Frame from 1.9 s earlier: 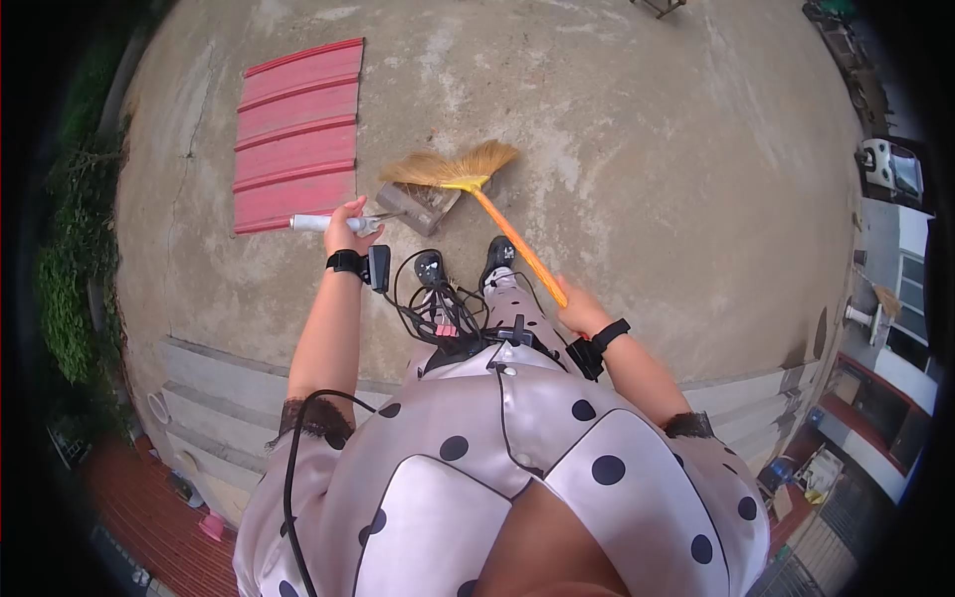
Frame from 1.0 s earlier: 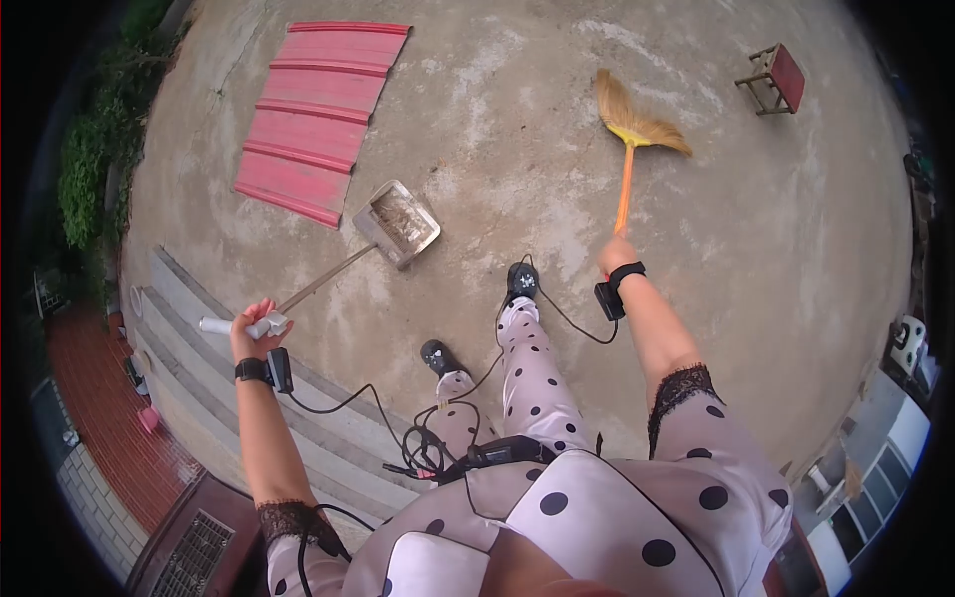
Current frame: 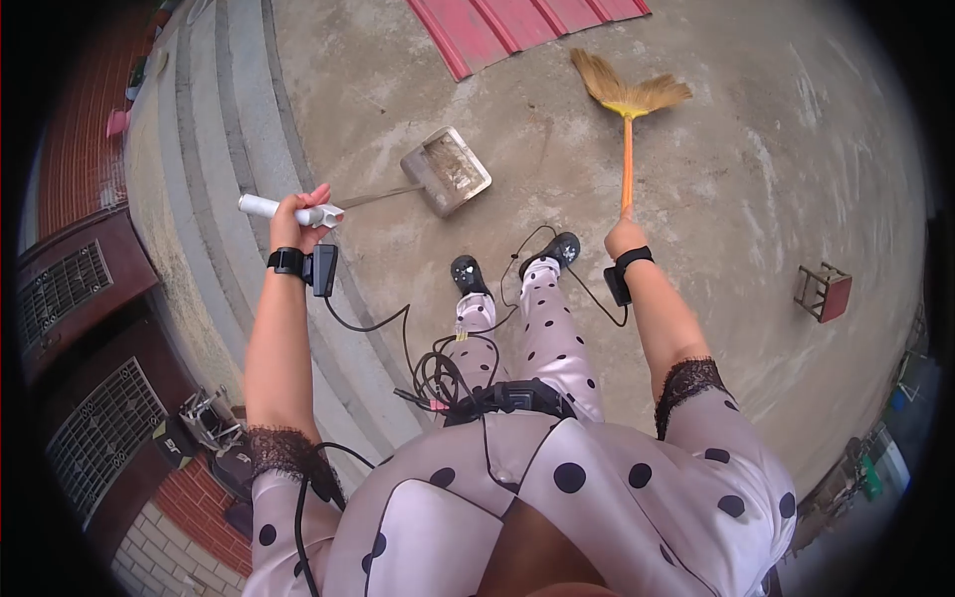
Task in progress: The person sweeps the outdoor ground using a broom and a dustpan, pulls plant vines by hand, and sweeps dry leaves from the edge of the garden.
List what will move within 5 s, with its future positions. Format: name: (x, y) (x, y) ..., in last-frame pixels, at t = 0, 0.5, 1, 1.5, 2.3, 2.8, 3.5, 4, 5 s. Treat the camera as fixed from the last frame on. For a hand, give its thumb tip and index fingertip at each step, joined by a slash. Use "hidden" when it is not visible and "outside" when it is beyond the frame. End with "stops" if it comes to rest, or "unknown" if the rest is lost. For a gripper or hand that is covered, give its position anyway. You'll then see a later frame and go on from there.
straw broom with orange handle: (628, 122) (485, 209) (523, 124) (483, 245) (574, 275) (453, 272) (431, 342) (374, 237) (565, 253)
long-handled metal dustpan: (445, 173) (396, 212) (365, 222) (382, 239) (410, 314) (374, 334) (355, 354) (343, 366) (386, 333)
left hand: (305, 199)/(311, 198) (302, 222)/(306, 220) (305, 221)/(309, 220) (310, 224)/(314, 223) (301, 359)/(301, 360) (302, 368)/(303, 367) (302, 371)/(303, 368) (299, 412)/(299, 411) (299, 409)/(300, 407)
right hand: (620, 231)/(636, 209) (588, 364)/(599, 325) (553, 213)/(563, 188) (558, 409)/(585, 374) (552, 378)/(569, 360) (537, 395)/(552, 363) (515, 438)/(524, 407) (463, 321)/(461, 288) (598, 365)/(610, 336)

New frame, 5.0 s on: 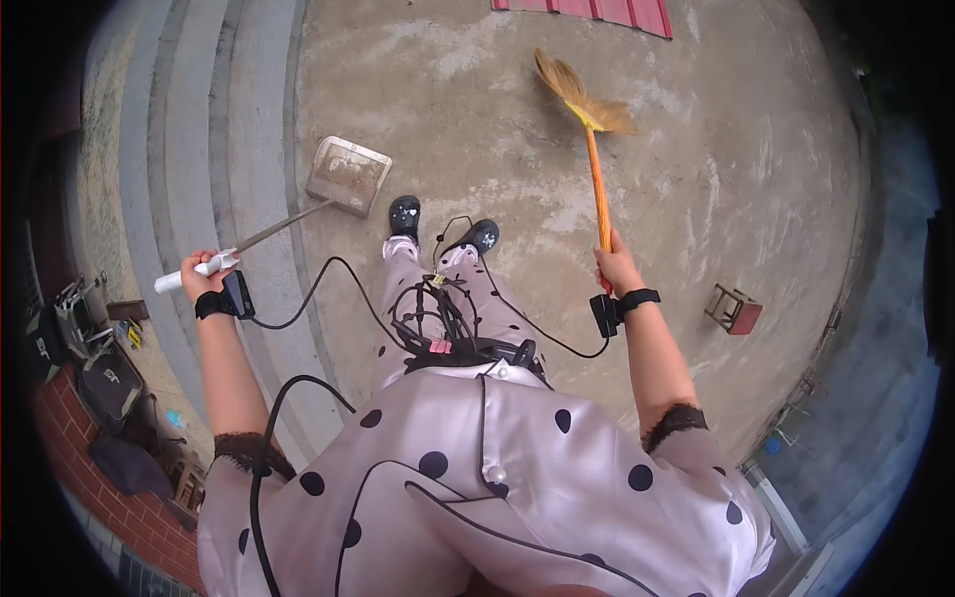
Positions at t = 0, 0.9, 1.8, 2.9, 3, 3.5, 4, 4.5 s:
straw broom with orange handle: (589, 131) (499, 196) (365, 296) (348, 92) (322, 66) (308, 89) (293, 110) (336, 230)
long-handled metal dustpan: (348, 178) (333, 212) (317, 309) (305, 221) (298, 228) (283, 253) (288, 280) (294, 303)
left hand: (198, 256)/(199, 254) (221, 284)/(220, 281) (258, 369)/(257, 366) (265, 380)/(267, 380) (263, 380)/(266, 380) (263, 380)/(266, 381) (277, 384)/(281, 387) (288, 389)/(291, 389)
right hand: (598, 251)/(607, 229) (590, 357)/(596, 323) (513, 405)/(512, 362) (515, 114)/(512, 89) (504, 75)/(501, 55) (382, 124)/(379, 110) (436, 105)/(424, 82) (436, 225)/(418, 203)

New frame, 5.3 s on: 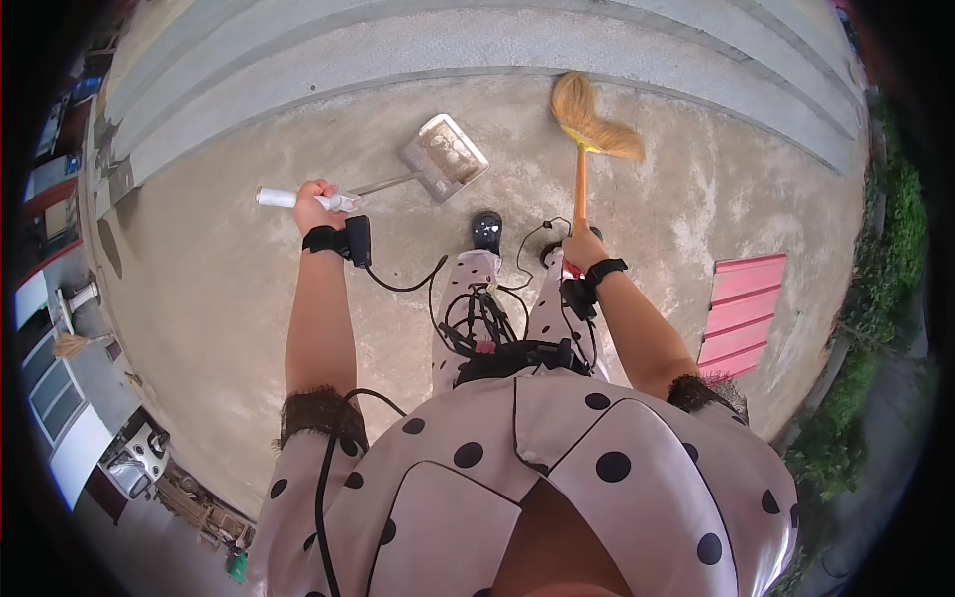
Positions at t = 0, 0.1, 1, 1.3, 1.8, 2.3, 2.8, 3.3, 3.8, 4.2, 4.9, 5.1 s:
straw broom with orange handle: (582, 151) (537, 155) (738, 305) (661, 290) (601, 335) (628, 322) (542, 347) (520, 250) (266, 249) (227, 189) (206, 253) (212, 169)
long-handled metal dustpan: (443, 158) (437, 163) (541, 219) (568, 237) (532, 249) (545, 260) (475, 252) (275, 250) (216, 268) (212, 264) (202, 293) (208, 278)
left hand: (320, 183)/(320, 187) (316, 185)/(318, 187) (393, 195)/(388, 199) (428, 185)/(424, 187) (390, 187)/(388, 185) (390, 189)/(389, 186) (332, 231)/(332, 232) (207, 331)/(209, 332) (186, 323)/(187, 322) (194, 350)/(195, 350) (199, 350)/(199, 349) (207, 341)/(207, 341)
right hand: (571, 242)/(582, 224) (556, 274)/(565, 246) (682, 347)/(685, 344) (584, 371)/(604, 357) (564, 492)/(572, 468) (547, 383)/(565, 370) (560, 488)/(570, 460) (504, 315)/(505, 314) (328, 346)/(330, 309) (282, 272)/(295, 229) (253, 296)/(257, 260) (255, 199)/(260, 171)

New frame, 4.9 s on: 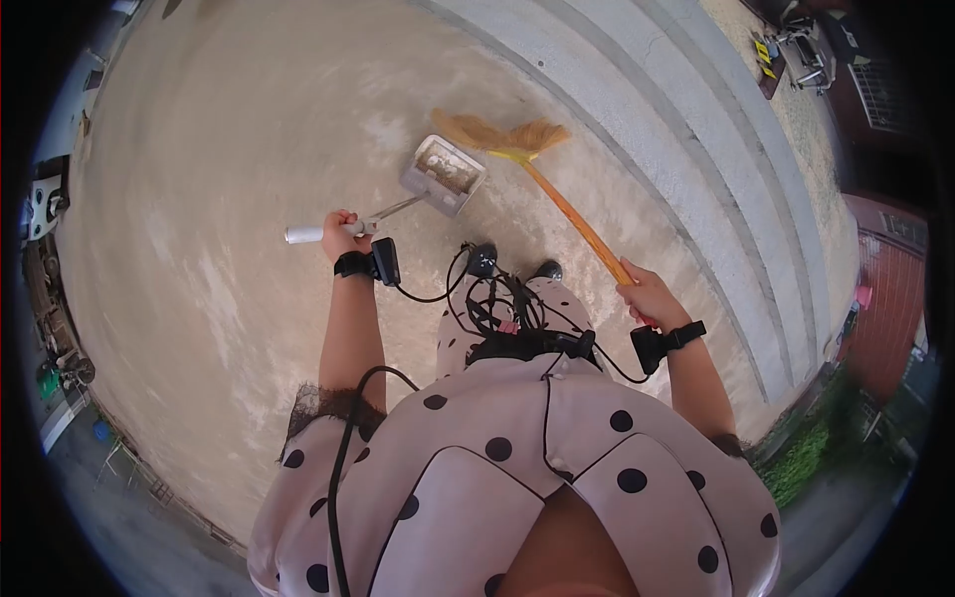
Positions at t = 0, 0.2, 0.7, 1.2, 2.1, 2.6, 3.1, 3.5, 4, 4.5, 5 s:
straw broom with orange handle: (527, 166) (563, 104) (467, 195) (565, 132) (439, 81) (488, 193) (663, 212) (619, 252) (616, 252) (600, 383) (587, 447)
long-handled metal dustpan: (443, 175) (443, 163) (420, 186) (430, 185) (413, 191) (428, 200) (476, 200) (493, 225) (479, 253) (476, 273) (528, 319)
left hand: (342, 215)/(342, 215) (350, 212)/(351, 213) (347, 212)/(349, 214) (342, 246)/(344, 247) (340, 256)/(340, 255) (337, 252)/(337, 252) (347, 253)/(348, 254) (371, 247)/(374, 245) (364, 260)/(368, 261) (367, 260)/(373, 261) (528, 282)/(520, 277)
right hand: (621, 289)/(622, 259) (604, 192)/(609, 173) (550, 269)/(544, 248) (586, 195)/(586, 192) (470, 131)/(469, 123) (576, 250)/(568, 228) (645, 298)/(653, 285) (600, 325)/(597, 319) (613, 372)/(609, 355) (552, 398)/(549, 404) (525, 479)/(523, 473)

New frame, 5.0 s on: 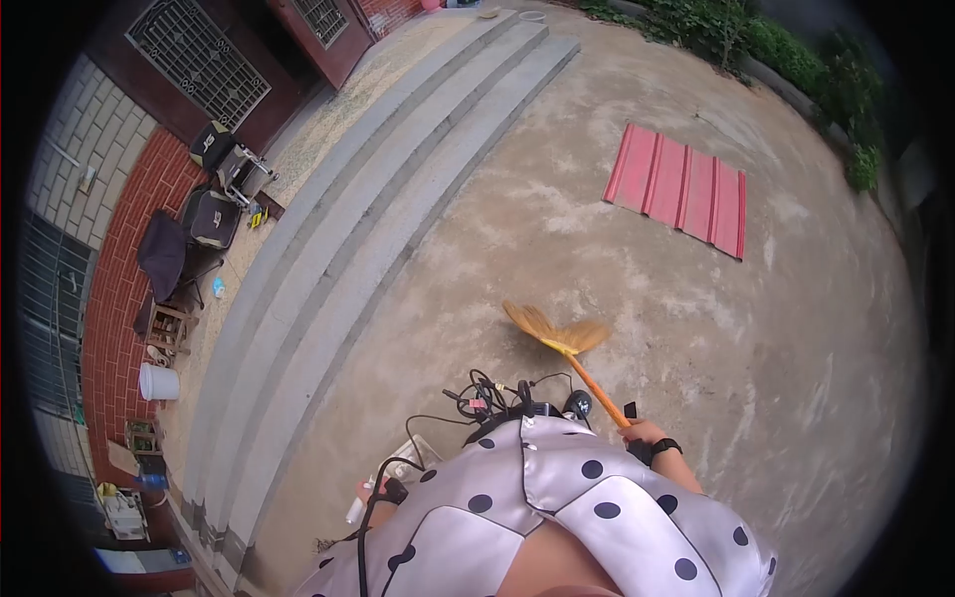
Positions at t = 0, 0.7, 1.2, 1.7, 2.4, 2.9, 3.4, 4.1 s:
straw broom with orange handle: (570, 357) (587, 165) (577, 58) (547, 2) outside outside outside outside
long-handled metal dustpan: (409, 461) (473, 183) (523, 56) (511, 13) outside outside outside outside
left hand: (353, 474)/(363, 474) (397, 202)/(401, 211) (451, 63)/(452, 68) (464, 14)/(464, 20) outside outside outside outside
right hand: (619, 431)/(618, 430) (639, 230)/(640, 237) (625, 93)/(624, 100) (589, 20)/(586, 24) outside outside outside outside

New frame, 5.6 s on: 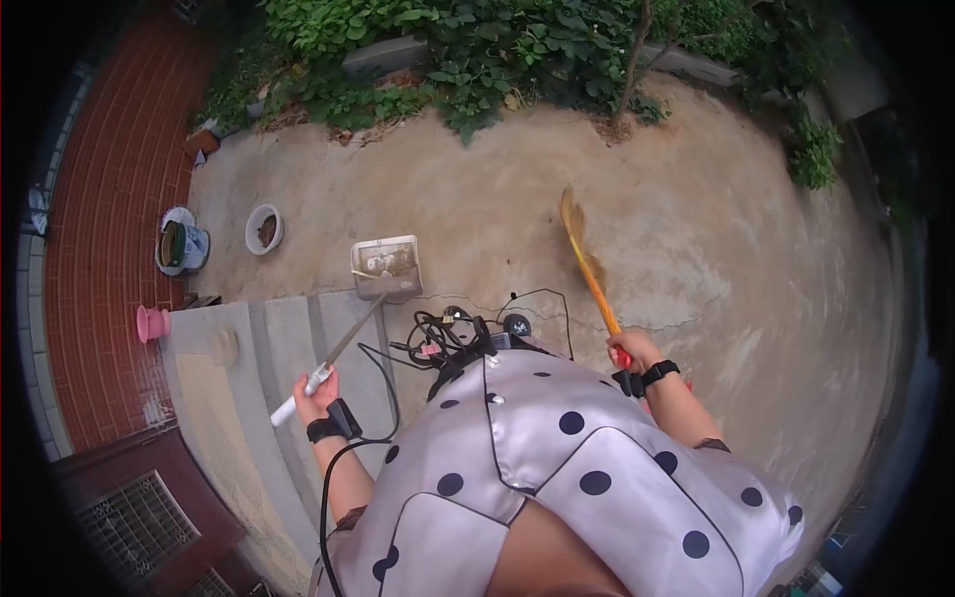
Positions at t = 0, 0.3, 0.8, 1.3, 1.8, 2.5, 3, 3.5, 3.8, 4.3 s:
straw broom with orange handle: (594, 287) (547, 236) (427, 138) (334, 82) (288, 109) (199, 134) (231, 117) (236, 99) (212, 125) (281, 95)
long-handled metal dustpan: (386, 269) (385, 231) (359, 223) (355, 197) (346, 202) (317, 200) (312, 196) (311, 199) (317, 197) (323, 199)
left hand: (301, 375)/(307, 373) (310, 307)/(317, 306) (322, 292)/(329, 289) (319, 271)/(334, 275) (331, 288)/(342, 295) (295, 261)/(305, 264) (273, 239)/(285, 244) (287, 258)/(298, 260) (284, 251)/(296, 255) (280, 279)/(292, 282)
right hand: (607, 341)/(612, 344) (594, 311)/(599, 310) (505, 180)/(504, 180) (449, 41)/(449, 49) (383, 48)/(395, 44) (236, 116)/(236, 116) (260, 102)/(263, 103) (270, 67)/(275, 69) (246, 102)/(248, 105) (314, 86)/(319, 88)

